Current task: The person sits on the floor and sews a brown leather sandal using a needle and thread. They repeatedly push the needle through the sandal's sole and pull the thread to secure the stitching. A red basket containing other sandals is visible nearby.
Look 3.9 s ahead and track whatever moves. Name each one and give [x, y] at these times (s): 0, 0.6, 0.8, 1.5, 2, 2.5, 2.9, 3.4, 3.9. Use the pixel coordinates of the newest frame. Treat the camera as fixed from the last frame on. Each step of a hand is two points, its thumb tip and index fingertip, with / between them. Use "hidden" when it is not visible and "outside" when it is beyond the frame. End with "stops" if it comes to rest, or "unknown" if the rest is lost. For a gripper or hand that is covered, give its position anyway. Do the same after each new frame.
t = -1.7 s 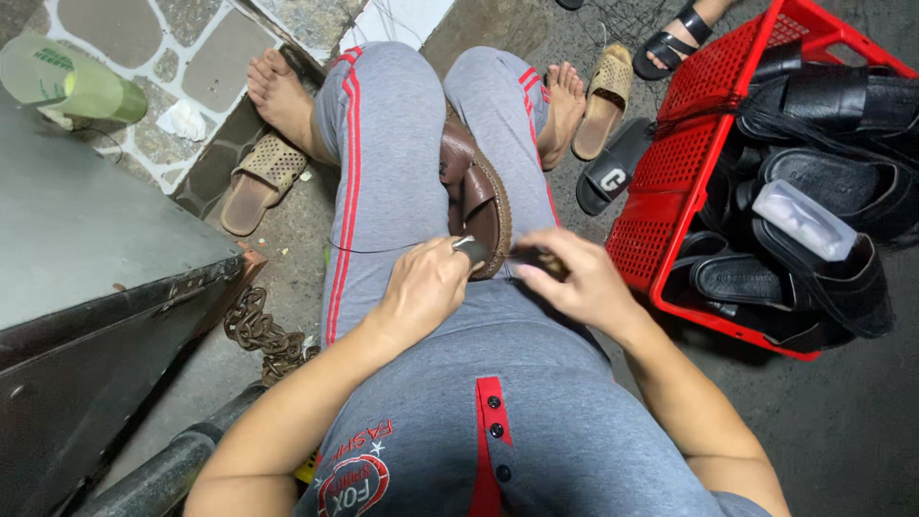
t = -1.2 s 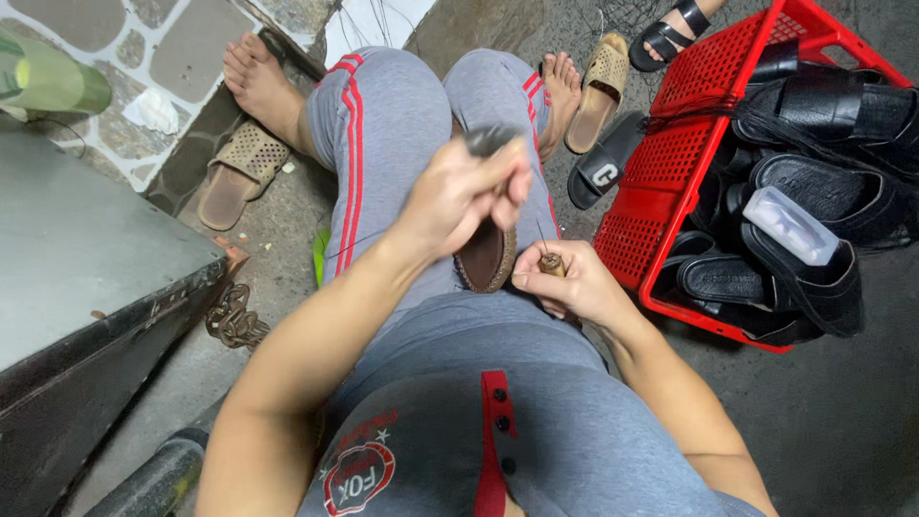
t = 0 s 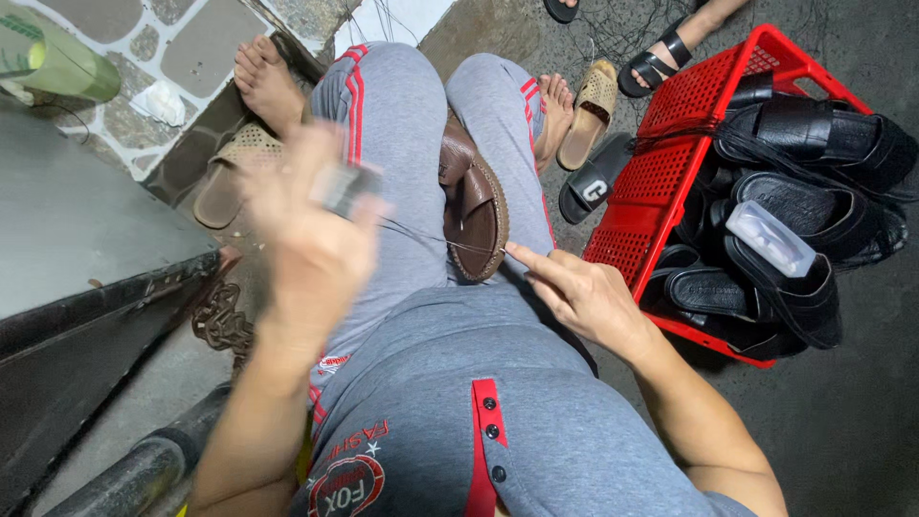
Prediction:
brown leather sandal: [474, 198] [469, 168] [469, 162] [474, 185] [471, 193] [472, 174] [473, 197] [467, 192] [463, 193]
wooden-handled sewing awl: [537, 273] [536, 263] [528, 258] [528, 284] [532, 281] [604, 301] [572, 292] [545, 311] [521, 292]
black sewing thread: [431, 237] [371, 220] [371, 220] [373, 237] [372, 238] [378, 236] [377, 243] [373, 252] [368, 252]
left hand: [379, 189]/[342, 155] [498, 272]/[497, 217] [500, 267]/[499, 212] [492, 277]/[506, 277] [483, 275]/[485, 259] [499, 233]/[483, 242] [464, 284]/[460, 285] [495, 286]/[496, 293] [481, 287]/[485, 289]
right hand: [534, 284]/[513, 246] [540, 267]/[514, 249] [526, 261]/[508, 247] [526, 286]/[512, 275] [534, 285]/[512, 263] [615, 321]/[575, 281] [533, 299]/[535, 292] [512, 312]/[522, 313] [521, 299]/[509, 284]

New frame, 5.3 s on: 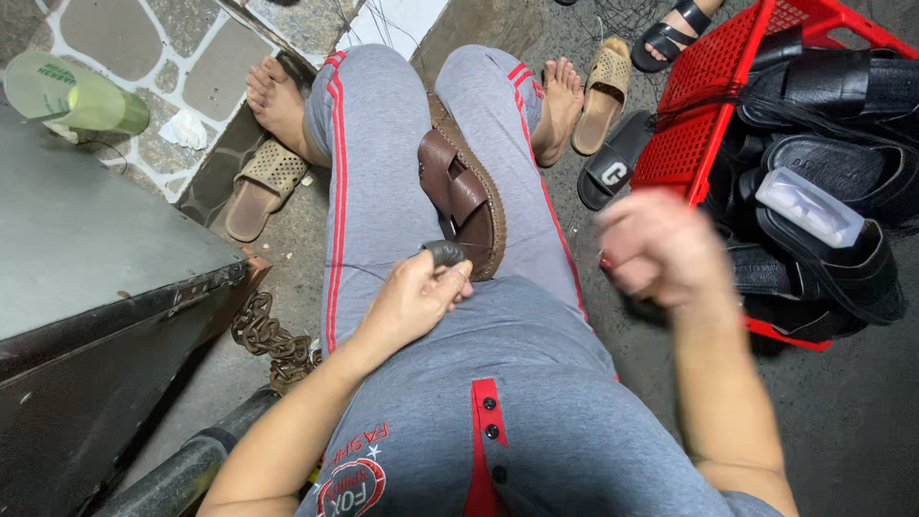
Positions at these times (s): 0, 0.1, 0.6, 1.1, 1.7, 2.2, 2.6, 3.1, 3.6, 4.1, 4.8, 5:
brown leather sandal: [462, 191] [463, 187] [462, 191] [462, 188] [462, 188] [462, 188] [455, 176] [458, 174] [456, 173] [457, 188] stops
wooden-handled sewing awl: [620, 256] [784, 184] [538, 255] [548, 243] [586, 228] [552, 267] [532, 259] [536, 255] [521, 253] [518, 281] [528, 274] [556, 283]
black sewing thread: [468, 247] [460, 237] [372, 266] [504, 219] [534, 253] [367, 232] [361, 227] [361, 227] [361, 227] [351, 256] [359, 255] [365, 256]
left hand: [464, 268]/[470, 275] [464, 260]/[464, 252] [482, 269]/[478, 270] [486, 79]/[496, 98] [509, 271]/[507, 280] [186, 203]/[164, 217] [492, 274]/[486, 215] [501, 269]/[490, 215] [490, 265]/[485, 214] [471, 308]/[476, 300] [481, 270]/[482, 265] [495, 260]/[495, 254]
right hand: [622, 231]/[598, 214] [798, 139]/[788, 130] [513, 264]/[512, 256] [517, 266]/[515, 264] [547, 249]/[547, 244] [541, 281]/[524, 239] [530, 266]/[504, 242] [546, 261]/[507, 238] [512, 262]/[497, 246] [517, 282]/[499, 271] [534, 281]/[504, 262] [569, 290]/[526, 271]

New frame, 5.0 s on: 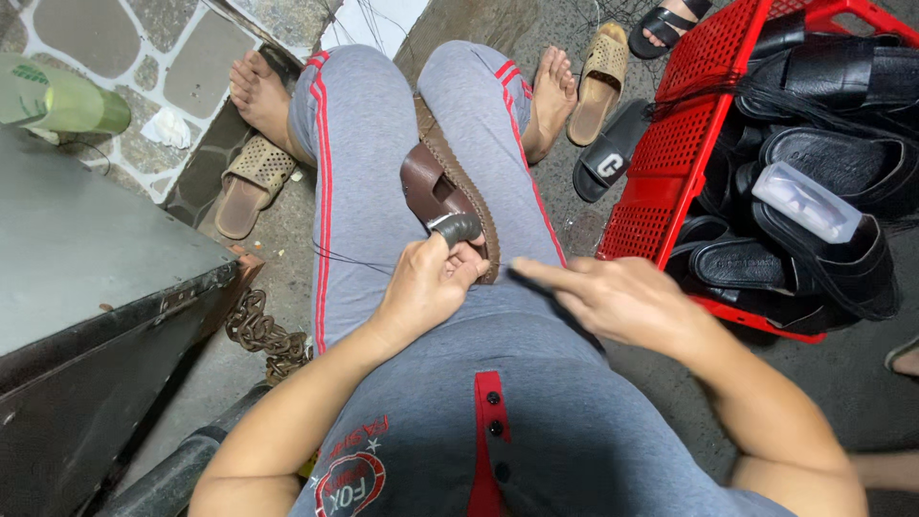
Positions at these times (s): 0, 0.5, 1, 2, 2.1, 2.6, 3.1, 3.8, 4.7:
brown leather sandal: [449, 187] [451, 189] [425, 187] [439, 191] [443, 191] [429, 183] [451, 198] stops
wooden-handled sewing awl: [549, 286] [556, 280] [509, 304] [766, 157] [791, 189] [508, 255] [521, 252] [513, 257] [620, 238]
black sewing thread: [353, 260] [359, 259] [465, 284] [462, 252] [473, 255] [457, 231] [460, 240] [464, 196] [360, 252]
left hand: [487, 263]/[487, 257] [459, 286]/[445, 290] [456, 285]/[465, 277] [446, 270]/[446, 259] [449, 274]/[456, 253] [447, 272]/[417, 271] [389, 199]/[400, 217] [401, 58]/[405, 84] [153, 207]/[170, 247]
right hand: [562, 294]/[519, 274] [523, 289]/[521, 277] [487, 318]/[492, 305] [759, 144]/[747, 128] [863, 142]/[842, 120] [497, 260]/[503, 258] [488, 267]/[493, 266] [489, 271]/[499, 271] [599, 230]/[606, 181]

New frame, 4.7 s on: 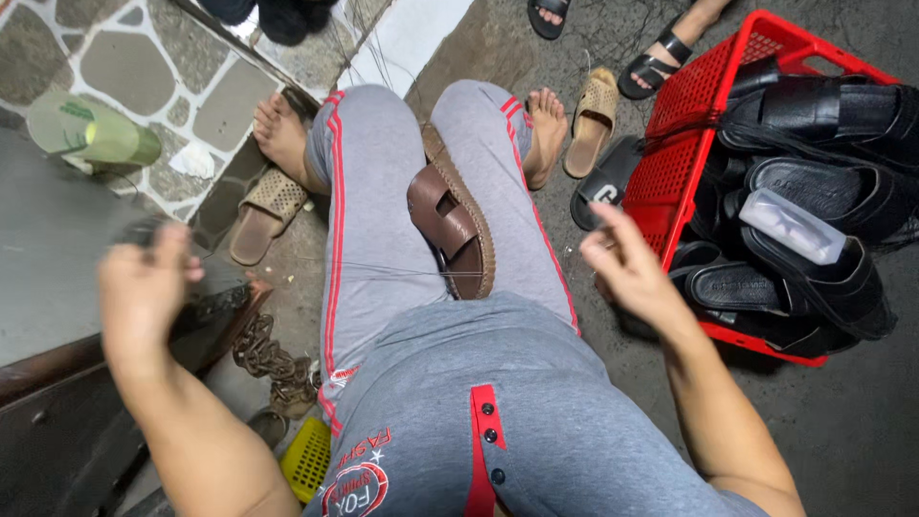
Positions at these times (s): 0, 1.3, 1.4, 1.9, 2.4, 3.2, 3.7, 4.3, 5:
brown leather sandal: [451, 215] [447, 200] [447, 200] [449, 208] [450, 207] [431, 178] stops
wooden-handled sewing awl: [609, 256] [512, 277] [511, 277] [517, 283] [545, 276] [535, 271] [534, 277] [536, 267] [525, 282]
black sewing thread: [366, 271] [355, 267] [355, 267] [359, 277] [354, 275] [367, 274] [362, 270] [489, 271] [432, 263]
left hand: [180, 226]/[191, 264] [468, 263]/[463, 255] [467, 261]/[463, 255] [480, 319]/[473, 305] [463, 293]/[450, 290] [483, 221]/[478, 253] [482, 207]/[471, 243] [465, 216]/[458, 249] [389, 232]/[354, 181]
right hand: [590, 249]/[594, 204] [511, 291]/[487, 264] [513, 290]/[490, 266] [488, 290]/[490, 289] [508, 276]/[509, 268] [500, 292]/[499, 278] [503, 296]/[506, 294] [505, 285]/[511, 290] [524, 288]/[497, 265]

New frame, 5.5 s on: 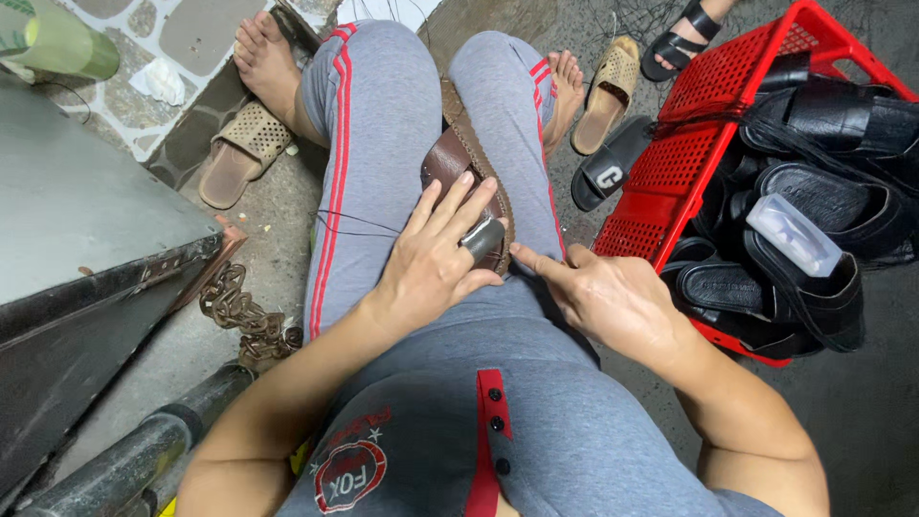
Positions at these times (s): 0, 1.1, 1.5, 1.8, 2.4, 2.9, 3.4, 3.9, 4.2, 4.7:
brown leather sandal: [459, 169] [450, 206] [455, 196] [459, 195] [465, 185] [455, 198] [450, 203] stops
wooden-handled sewing awl: [543, 273] [513, 292] [515, 284] [516, 282] [574, 309] [549, 303] [520, 283] [516, 279] [526, 288] [563, 291]
black sewing thread: [359, 224] [356, 255] [359, 245] [362, 246] [365, 248] [353, 248] stops
left hand: [503, 283]/[509, 224] [461, 318]/[466, 308] [471, 267]/[460, 273] [473, 278]/[474, 272] [499, 254]/[500, 251] [461, 261]/[455, 257] [466, 256]/[454, 259] [464, 263]/[435, 277] [460, 261]/[431, 281] [461, 264]/[428, 282]
right hand: [555, 283]/[514, 249] [508, 298]/[492, 281] [519, 288]/[499, 272] [525, 290]/[503, 269] [566, 325]/[544, 290] [535, 309]/[535, 298] [511, 290]/[512, 280] [500, 292]/[505, 294] [516, 296]/[518, 285] [549, 301]/[554, 294]

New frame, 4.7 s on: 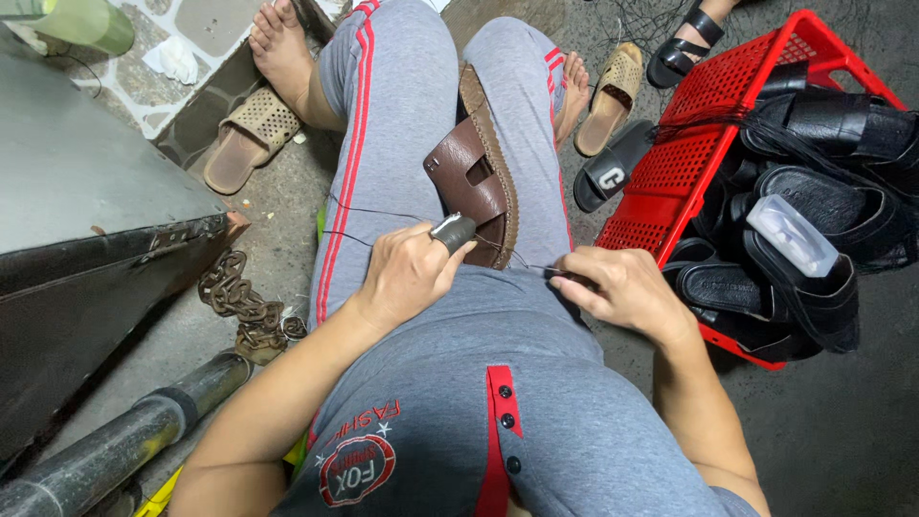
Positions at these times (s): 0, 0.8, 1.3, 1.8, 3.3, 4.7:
wooden-handled sewing awl: [572, 276] [568, 264] [565, 270] [647, 283] [622, 289] [592, 301]
black sewing thread: [366, 223] [363, 219] [359, 218] [545, 252] [539, 267] [475, 284]
left hand: [474, 242]/[440, 260] [458, 248]/[430, 261] [456, 250]/[434, 258] [451, 235]/[450, 225] [480, 256]/[469, 266] [425, 270]/[437, 263]
right hand: [558, 284]/[562, 279] [546, 271]/[545, 265] [542, 270]/[544, 265] [631, 288]/[622, 282] [578, 315]/[584, 282] [543, 306]/[523, 298]

